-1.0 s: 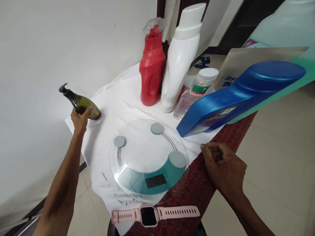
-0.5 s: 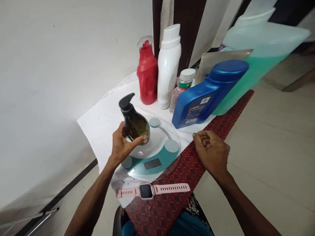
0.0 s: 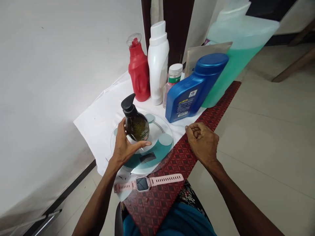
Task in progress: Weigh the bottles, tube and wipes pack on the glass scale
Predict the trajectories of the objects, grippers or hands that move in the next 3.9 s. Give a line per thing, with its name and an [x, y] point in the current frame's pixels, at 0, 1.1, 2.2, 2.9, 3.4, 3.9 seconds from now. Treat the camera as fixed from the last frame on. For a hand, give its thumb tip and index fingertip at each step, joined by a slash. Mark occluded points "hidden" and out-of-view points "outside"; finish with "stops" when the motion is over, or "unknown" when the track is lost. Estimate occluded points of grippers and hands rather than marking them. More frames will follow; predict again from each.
dark green pump bottle: [136, 124] [138, 88] [145, 91] stops
red detergent bottle: [139, 72] [139, 72] [139, 72] [125, 73] [99, 101] [124, 121]
left hand: [149, 141]/[131, 118] [151, 97]/[138, 93] [136, 81]/[132, 85] [125, 74]/[122, 87] [97, 112]/[89, 129] [120, 134]/[109, 148]

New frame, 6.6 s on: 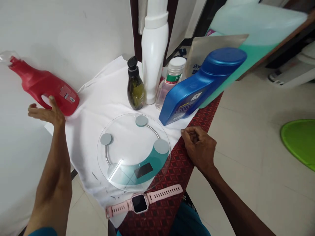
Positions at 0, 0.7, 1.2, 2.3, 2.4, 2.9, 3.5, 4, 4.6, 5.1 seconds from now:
dark green pump bottle: [136, 89] [135, 85] [110, 104] [124, 139] [124, 139] [72, 119] [64, 98] [65, 96] [67, 93] [67, 93]
left hand: [53, 98]/[38, 103] [143, 96]/[133, 91] [130, 116]/[117, 110] [138, 156]/[117, 133] [139, 155]/[119, 135] [94, 126]/[84, 125] [78, 105]/[67, 105] unknown
right hand: [182, 129]/[184, 134] [185, 129]/[186, 134] [185, 130]/[186, 135] [175, 137]/[178, 142] [173, 137]/[177, 142] [172, 135]/[176, 141] [172, 134]/[176, 140] [173, 134]/[176, 141] [176, 135]/[177, 141] [177, 134]/[178, 141]

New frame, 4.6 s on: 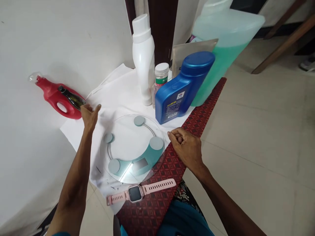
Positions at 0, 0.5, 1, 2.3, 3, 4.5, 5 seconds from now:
blue oil bottle: [181, 90] [181, 90] [181, 89] [118, 132] [115, 131] [69, 108] [69, 105]
left hand: [100, 106]/[90, 106] [153, 101]/[142, 96] [179, 106]/[165, 103] [123, 149]/[113, 144] [118, 145]/[107, 139] [75, 114]/[63, 118] [85, 108]/[65, 103]

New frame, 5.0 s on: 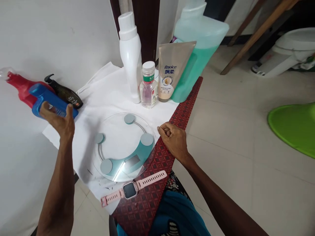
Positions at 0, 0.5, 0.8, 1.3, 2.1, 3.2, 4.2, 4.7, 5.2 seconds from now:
white detergent bottle: [131, 59] [131, 59] [133, 53] [128, 58] [84, 85] [90, 121] [50, 106] [50, 112] [50, 112]
left hand: [71, 109]/[47, 103] [132, 80]/[121, 74] [140, 60]/[129, 59] [128, 66]/[119, 71] [82, 93]/[74, 108] [88, 136]/[84, 151] [53, 108]/[49, 115] unknown
right hand: [158, 128]/[161, 133] [160, 127]/[162, 133] [161, 127]/[162, 133] [162, 127]/[163, 133] [160, 127]/[161, 133] [158, 129]/[161, 134] [154, 128]/[160, 134] [152, 132]/[159, 136] [146, 111]/[156, 100]

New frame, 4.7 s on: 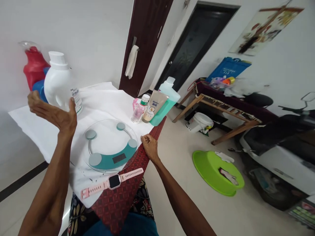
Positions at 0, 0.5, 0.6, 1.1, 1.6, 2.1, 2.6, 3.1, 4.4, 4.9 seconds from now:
small clear bottle with white cap: [140, 109] [140, 109] [140, 109] [143, 105] [123, 123] [119, 127] [119, 128] [99, 98] [87, 92] [87, 92]
pink wipes pack: [136, 104] [136, 104] [136, 104] [136, 104] [136, 104] [136, 104] [136, 104] [136, 104] [136, 106] [131, 108]
right hand: [140, 135]/[142, 141] [140, 119]/[147, 116] [137, 115]/[147, 109] [134, 108]/[144, 104] [112, 130]/[122, 121] [110, 140]/[124, 115] [109, 140]/[118, 124] [90, 104]/[99, 97] [131, 108]/[141, 98] [129, 109]/[133, 101]

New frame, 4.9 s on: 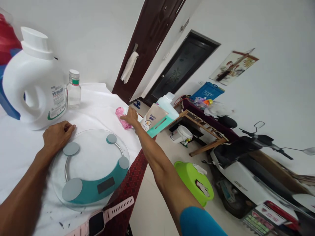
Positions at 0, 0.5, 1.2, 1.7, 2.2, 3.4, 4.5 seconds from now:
pink wipes pack: [124, 118] [110, 130] [97, 158] [100, 147] [91, 101] [87, 104] [87, 104]
beige Rejoice tube: [152, 117] [152, 117] [152, 117] [152, 117] [152, 117] [150, 117] [115, 137]
right hand: [121, 118]/[127, 110] [105, 132]/[111, 113] [129, 131]/[132, 121] [99, 147]/[108, 133] [87, 100]/[100, 97] [149, 118]/[157, 116] [104, 151]/[110, 141]

